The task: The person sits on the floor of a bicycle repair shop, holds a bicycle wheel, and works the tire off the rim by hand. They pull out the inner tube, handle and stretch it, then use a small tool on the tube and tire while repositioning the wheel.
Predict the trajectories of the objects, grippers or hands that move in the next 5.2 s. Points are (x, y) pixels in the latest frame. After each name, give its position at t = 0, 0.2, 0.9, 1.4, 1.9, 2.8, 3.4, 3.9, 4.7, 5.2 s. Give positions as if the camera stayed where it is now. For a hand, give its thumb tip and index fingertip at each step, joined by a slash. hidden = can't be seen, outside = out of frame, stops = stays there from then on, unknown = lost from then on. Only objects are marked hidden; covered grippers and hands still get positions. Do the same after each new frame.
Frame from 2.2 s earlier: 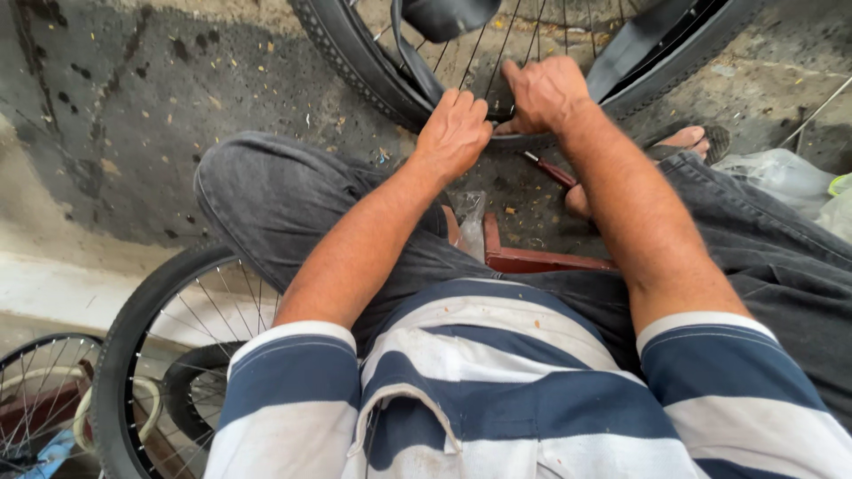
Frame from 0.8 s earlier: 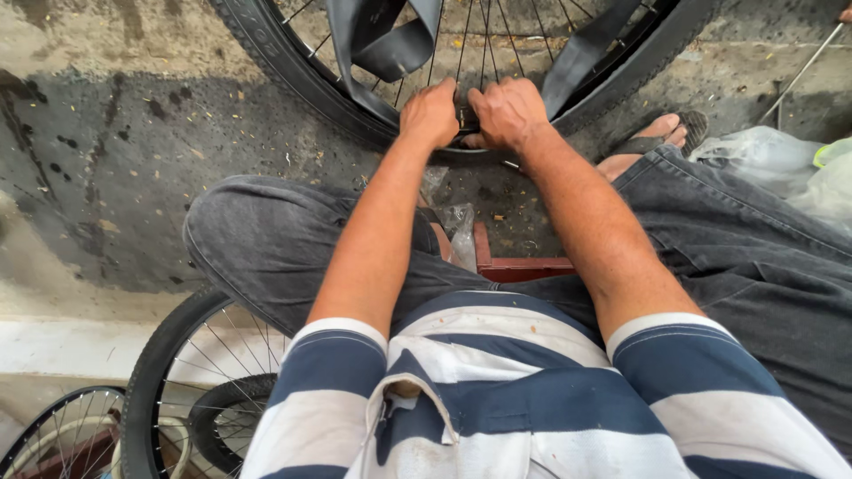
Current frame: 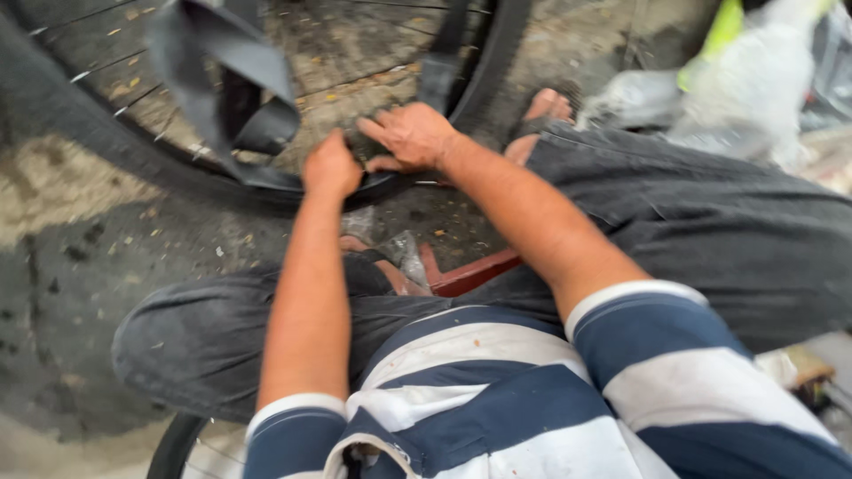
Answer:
bicycle wheel with black tire: (273, 60) (268, 56) (335, 63) (386, 68) (383, 76) (377, 68) (372, 63) (358, 87) (374, 77) (355, 54)
black rubber inner tube: (240, 87) (233, 82) (440, 68) (453, 44) (454, 43) (456, 43) (454, 44) (409, 99) (468, 54) (455, 63)
right hand: (364, 167)/(355, 117) outside unknown

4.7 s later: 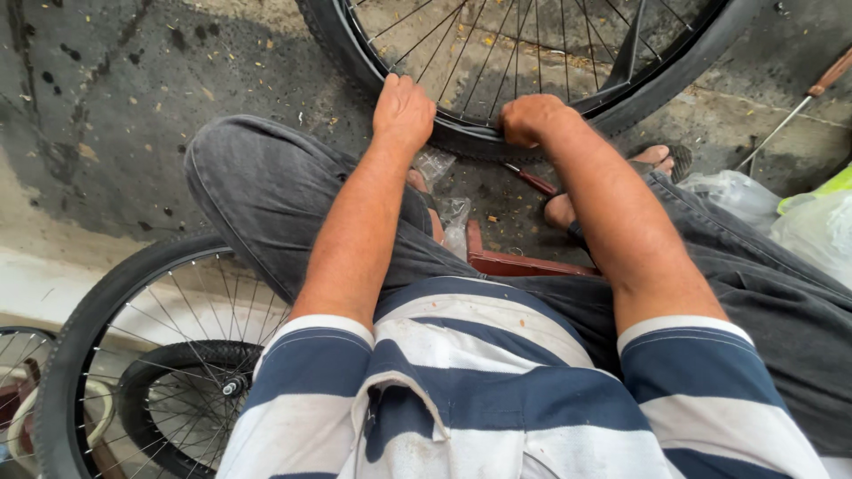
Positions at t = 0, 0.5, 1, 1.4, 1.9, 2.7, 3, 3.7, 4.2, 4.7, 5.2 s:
bicycle wheel with black tire: (526, 53) (527, 23) (515, 44) (516, 31) outside outside outside outside (491, 17) stops
black rubber inner tube: (606, 87) (592, 87) (562, 75) (633, 79) outside outside outside (524, 12) (509, 69) (412, 69) (436, 122)
left hand: (426, 106)/(421, 111) (434, 108)/(427, 113) (431, 107)/(426, 104) (428, 104)/(425, 99) (443, 94)/(445, 89) (447, 109)/(446, 115) (458, 120)/(456, 122) outside (475, 19)/outside (543, 148)/(529, 114) (505, 152)/(516, 138)
right hand: (511, 136)/(502, 135) (471, 134)/(477, 119) (672, 52)/(701, 60) (484, 150)/(479, 92) (501, 157)/(485, 115) (462, 167)/(463, 120) (484, 144)/(481, 131) (559, 161)/(570, 107) (629, 118)/(643, 89) (601, 131)/(626, 90) (556, 136)/(564, 128)

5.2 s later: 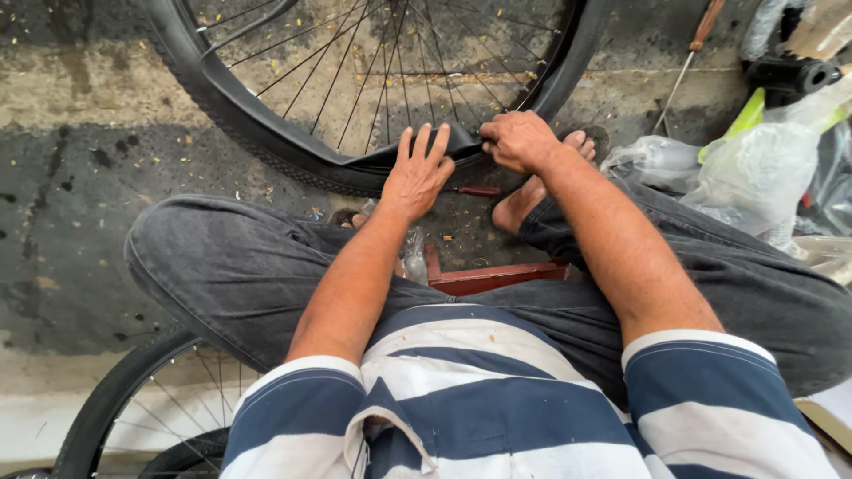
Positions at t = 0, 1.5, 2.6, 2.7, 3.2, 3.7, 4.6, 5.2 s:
bicycle wheel with black tire: (386, 60) (398, 82) (400, 94) (398, 90) outside outside outside (372, 0)
black rubber inner tube: (373, 162) (431, 152) (422, 131) (414, 124) (405, 98) (312, 15) (351, 160) (264, 90)
left hand: (441, 175)/(448, 159) (400, 146)/(414, 138) (375, 154)/(389, 119) (367, 153)/(367, 112) (376, 162)/(347, 90) (274, 127)/(269, 131) (437, 185)/(443, 166) (409, 181)/(412, 165)
right hand: (482, 148)/(487, 138) (496, 168)/(486, 129) (545, 89)/(553, 87) (512, 124)/(503, 102) (525, 77)/(512, 66) (512, 98)/(514, 85) (491, 138)/(488, 127) (495, 181)/(487, 144)

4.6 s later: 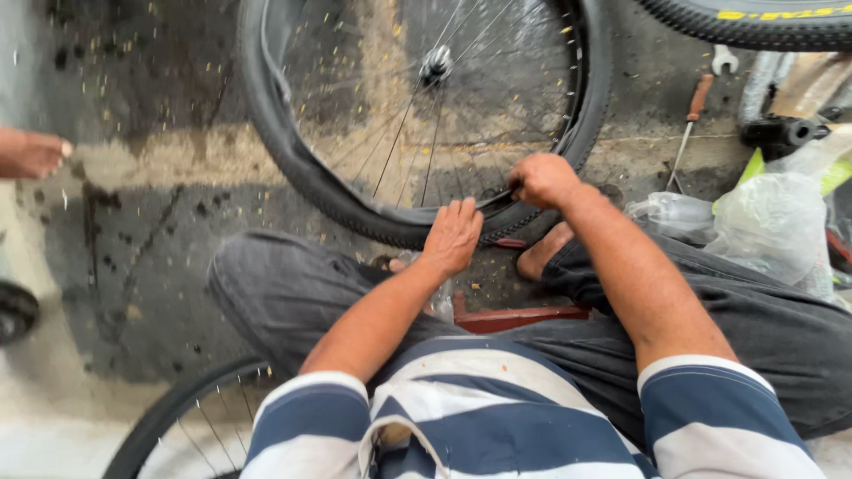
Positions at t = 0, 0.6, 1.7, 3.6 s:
bicycle wheel with black tire: (429, 80) (416, 97) (461, 121) hidden
black rubber inner tube: (393, 217) (330, 161) (402, 223) hidden
left hand: (466, 240)/(472, 223) (442, 238)/(445, 224) (338, 168)/(319, 167) unknown
right hand: (513, 198)/(510, 189) (519, 236)/(511, 205) (416, 241)/(399, 221) outside

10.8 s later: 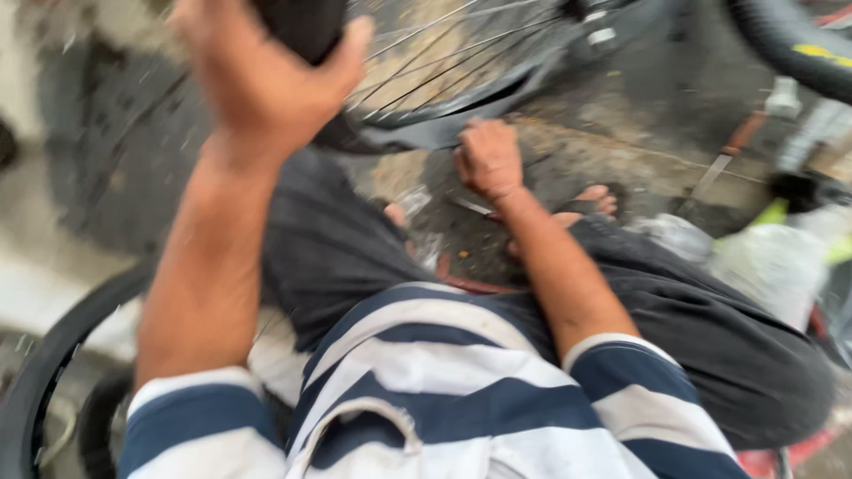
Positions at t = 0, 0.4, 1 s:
bicycle wheel with black tire: (459, 53) (505, 43) outside
black rubber inner tube: (446, 130) (515, 86) (524, 74)
right hand: (457, 152)/(461, 138) (425, 135)/(416, 132) (380, 123)/(359, 102)

